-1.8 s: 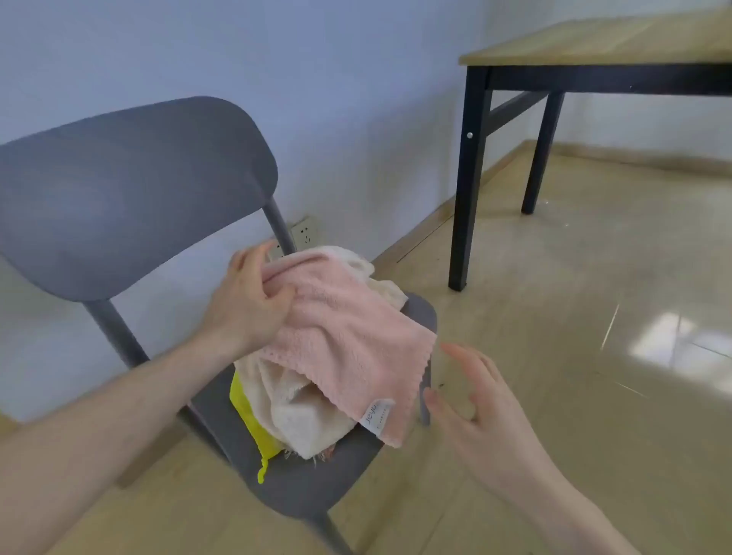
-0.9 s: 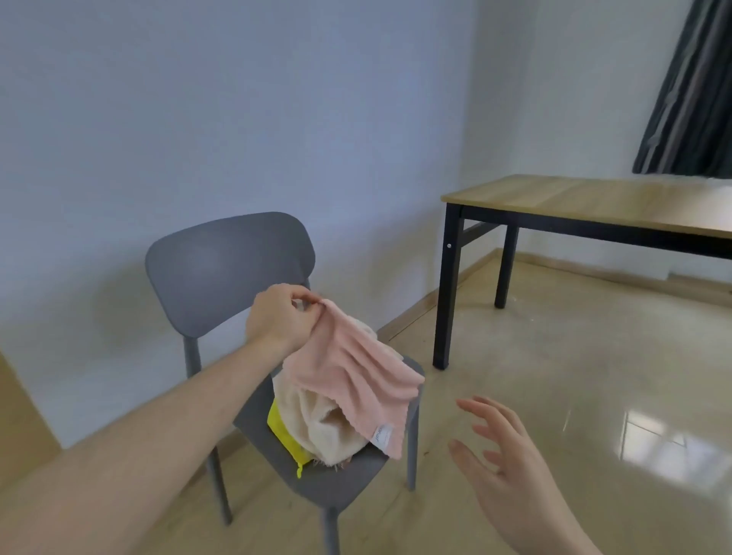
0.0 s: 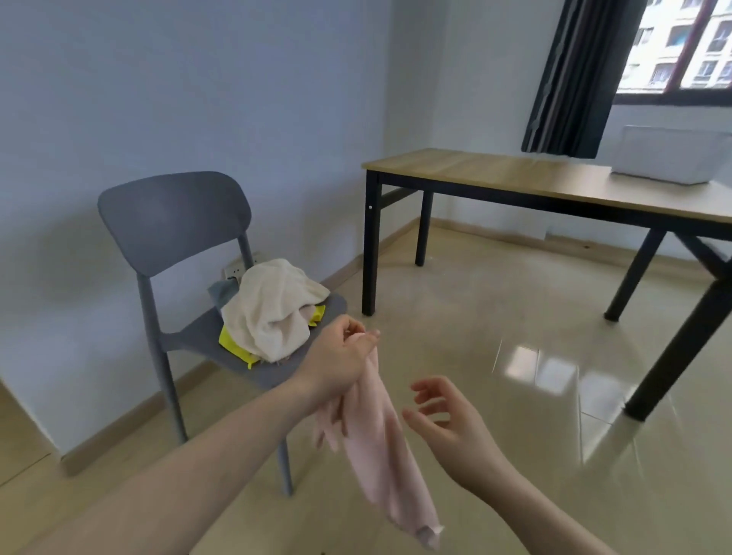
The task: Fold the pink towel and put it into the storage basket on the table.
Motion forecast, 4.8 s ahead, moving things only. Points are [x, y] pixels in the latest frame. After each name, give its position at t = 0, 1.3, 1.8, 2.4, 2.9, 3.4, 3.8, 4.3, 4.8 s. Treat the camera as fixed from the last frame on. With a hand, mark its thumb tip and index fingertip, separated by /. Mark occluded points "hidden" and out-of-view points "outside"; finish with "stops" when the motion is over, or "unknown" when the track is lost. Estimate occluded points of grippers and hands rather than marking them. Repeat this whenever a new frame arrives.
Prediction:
pink towel: [375, 441] [413, 411] [402, 451] [377, 469] [386, 473] [395, 474] [419, 415] [437, 497] [437, 551]
left hand: [376, 328]/[366, 340] [408, 425]/[400, 415] [372, 361]/[376, 370] [395, 387]/[405, 398] [394, 389]/[412, 398] [365, 378]/[378, 385] [379, 347]/[383, 357] [381, 502]/[374, 514] [375, 535]/[378, 540]
right hand: [405, 413]/[411, 394] [425, 408]/[405, 412] [450, 426]/[439, 412] [400, 451]/[408, 403] [409, 445]/[396, 404] [444, 454]/[448, 461] [499, 387]/[495, 392] [508, 548]/[501, 545] outside

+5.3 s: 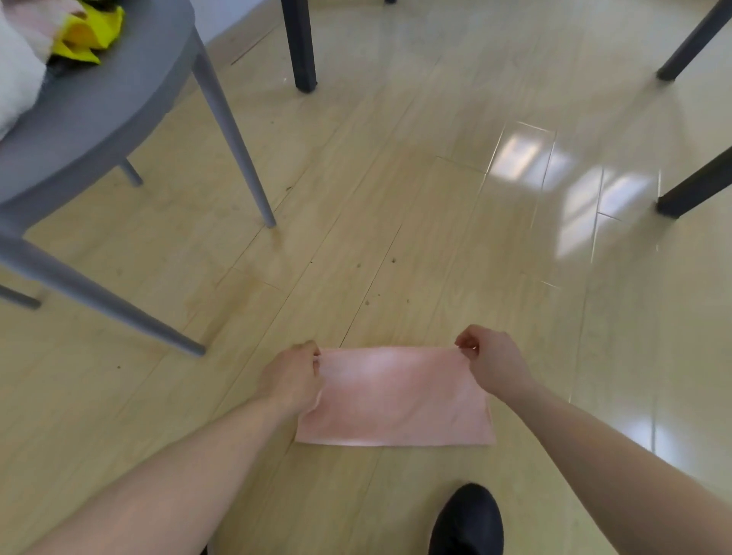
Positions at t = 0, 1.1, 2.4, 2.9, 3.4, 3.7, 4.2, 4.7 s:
pink towel: [397, 396] [392, 395] [346, 398] [351, 386] [347, 396] [350, 396] [358, 353] [323, 198]
left hand: [313, 358]/[317, 359] [320, 418]/[326, 379] [322, 373]/[302, 355] [320, 357]/[324, 356] [305, 395]/[314, 386] [322, 391]/[314, 393] [320, 357]/[312, 352] [178, 205]/[169, 134]
right hand: [469, 351]/[458, 345] [468, 377]/[475, 387] [371, 367]/[392, 359] [391, 363]/[387, 357] [378, 422]/[376, 410] [377, 409]/[384, 411] [400, 358]/[401, 339] [462, 235]/[463, 172]

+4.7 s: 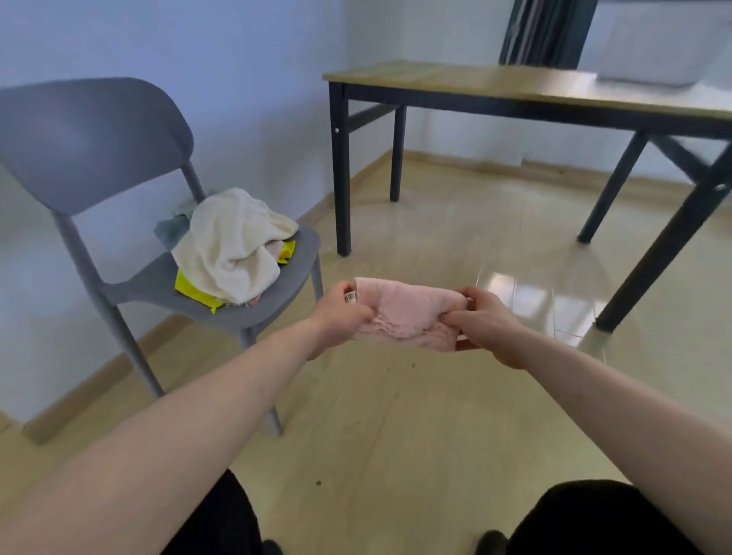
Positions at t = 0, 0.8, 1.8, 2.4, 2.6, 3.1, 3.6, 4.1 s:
pink towel: [407, 314] [386, 273] outside outside outside outside outside outside
left hand: [376, 315]/[368, 298] [351, 279]/[355, 270] outside outside outside outside outside outside
right hand: [447, 323]/[445, 306] [415, 303]/[413, 289] outside outside outside outside outside outside

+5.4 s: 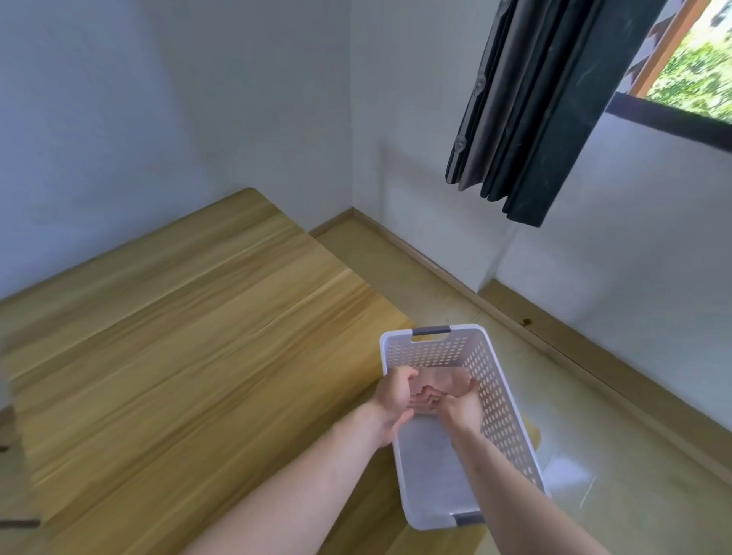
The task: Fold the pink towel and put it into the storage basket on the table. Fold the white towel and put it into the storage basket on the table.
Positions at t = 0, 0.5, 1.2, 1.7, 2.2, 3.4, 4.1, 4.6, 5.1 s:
pink towel: [436, 387] [358, 511] hidden hidden hidden hidden hidden hidden hidden
left hand: [413, 378]/[430, 386] outside outside outside outside outside outside outside outside
right hand: [446, 405]/[458, 385] [230, 549]/[217, 502] outside outside outside outside outside outside unknown

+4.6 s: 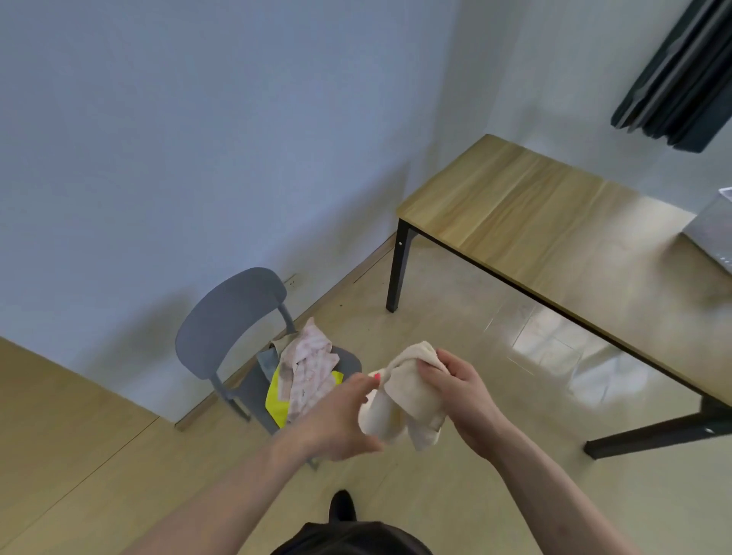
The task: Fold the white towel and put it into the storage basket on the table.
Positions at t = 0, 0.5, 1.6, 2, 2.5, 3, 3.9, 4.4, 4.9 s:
white towel with red print: [406, 395] [463, 445] [409, 517] [409, 514] [455, 444] [453, 467] [411, 507] [416, 497] [416, 497]
left hand: [387, 442]/[387, 394] [453, 434]/[450, 440] [389, 502]/[361, 494] [356, 467]/[341, 473] [427, 376]/[419, 385] [409, 456]/[397, 459] [391, 476]/[387, 480] [399, 440]/[397, 444] [402, 434]/[400, 430]
right hand: [421, 363]/[404, 366] [493, 426]/[495, 413] outside [484, 546]/outside [555, 454]/[540, 460] [514, 534]/[501, 533] [453, 517]/[451, 527] [465, 476]/[464, 483] [463, 471]/[466, 473]

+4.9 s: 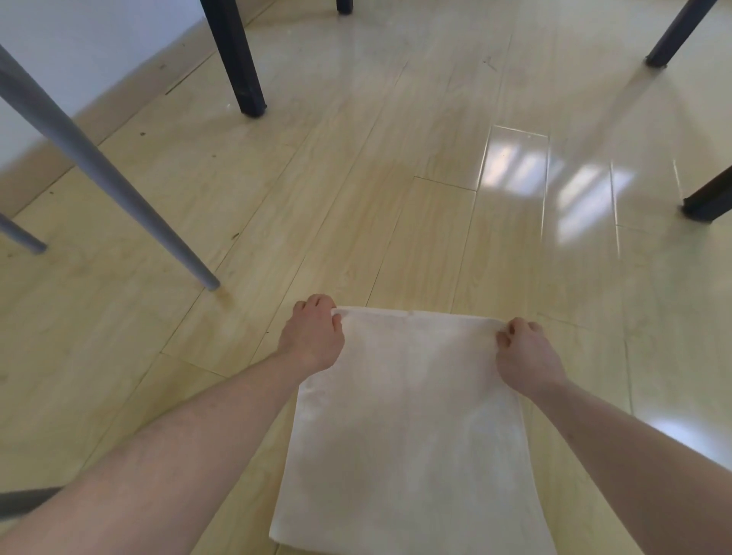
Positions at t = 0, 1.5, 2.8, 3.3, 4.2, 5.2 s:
white towel with red print: [414, 433] [409, 440] [406, 458] [391, 441] [371, 444] [379, 453]
left hand: [334, 310]/[330, 307] [336, 323]/[353, 325] [362, 493]/[384, 435] [306, 420]/[294, 393] [326, 393]/[323, 366] [322, 422]/[351, 426]
right hand: [503, 332]/[507, 334] [494, 345]/[489, 340] [497, 466]/[509, 462] [463, 401]/[458, 389] [409, 401]/[420, 363] [428, 431]/[425, 425]

